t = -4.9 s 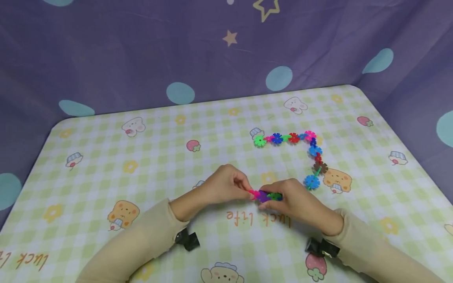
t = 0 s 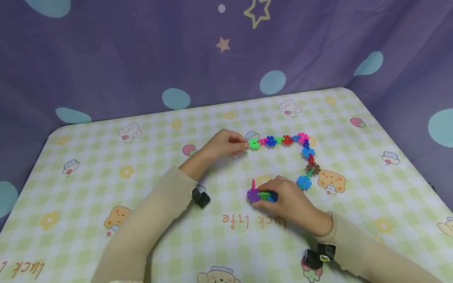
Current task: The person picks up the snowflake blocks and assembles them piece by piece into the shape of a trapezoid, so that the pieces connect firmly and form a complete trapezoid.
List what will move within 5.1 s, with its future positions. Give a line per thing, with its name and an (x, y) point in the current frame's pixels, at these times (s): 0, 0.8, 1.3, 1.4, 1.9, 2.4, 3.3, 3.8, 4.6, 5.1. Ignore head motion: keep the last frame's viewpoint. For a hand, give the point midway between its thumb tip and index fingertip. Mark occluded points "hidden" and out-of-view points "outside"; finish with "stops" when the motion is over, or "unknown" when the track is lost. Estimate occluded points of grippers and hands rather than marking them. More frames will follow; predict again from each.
multicolored snowflake block chain: (312, 169) (310, 157) (273, 144) (269, 144) (266, 145) (265, 144) (259, 143) (257, 142) (249, 142) (228, 151)
pink snowflake block: (253, 184) (258, 182) (259, 193) (260, 197) (262, 198) (261, 194) (260, 192) (259, 190) (258, 190) (268, 192)
left hand: (244, 148) (249, 158) (235, 182) (236, 185) (241, 192) (241, 192) (240, 190) (240, 189) (242, 191) (224, 198)
right hand: (249, 199) (258, 193) (263, 194) (263, 196) (263, 202) (258, 200) (257, 197) (257, 194) (253, 194) (263, 192)

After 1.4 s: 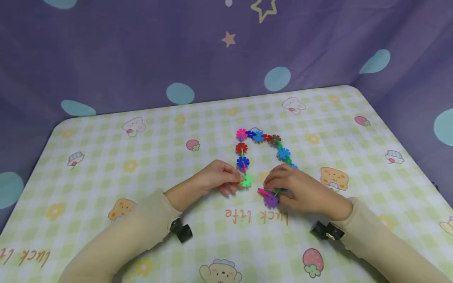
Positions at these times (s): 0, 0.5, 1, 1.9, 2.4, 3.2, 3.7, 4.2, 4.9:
multicolored snowflake block chain: (273, 141) (270, 141) (269, 141) (263, 139) (261, 138) (254, 138) (232, 146) (229, 146) (217, 147)
pink snowflake block: (263, 193) (265, 194) (264, 190) (264, 187) (263, 186) (261, 186) (271, 188) (275, 180) (268, 178)
left hand: (239, 181) (244, 187) (245, 187) (243, 186) (243, 184) (245, 187) (227, 193) (201, 167) (205, 169)
right hand: (266, 192) (266, 197) (261, 196) (261, 192) (261, 190) (257, 190) (266, 188) (270, 170) (256, 170)

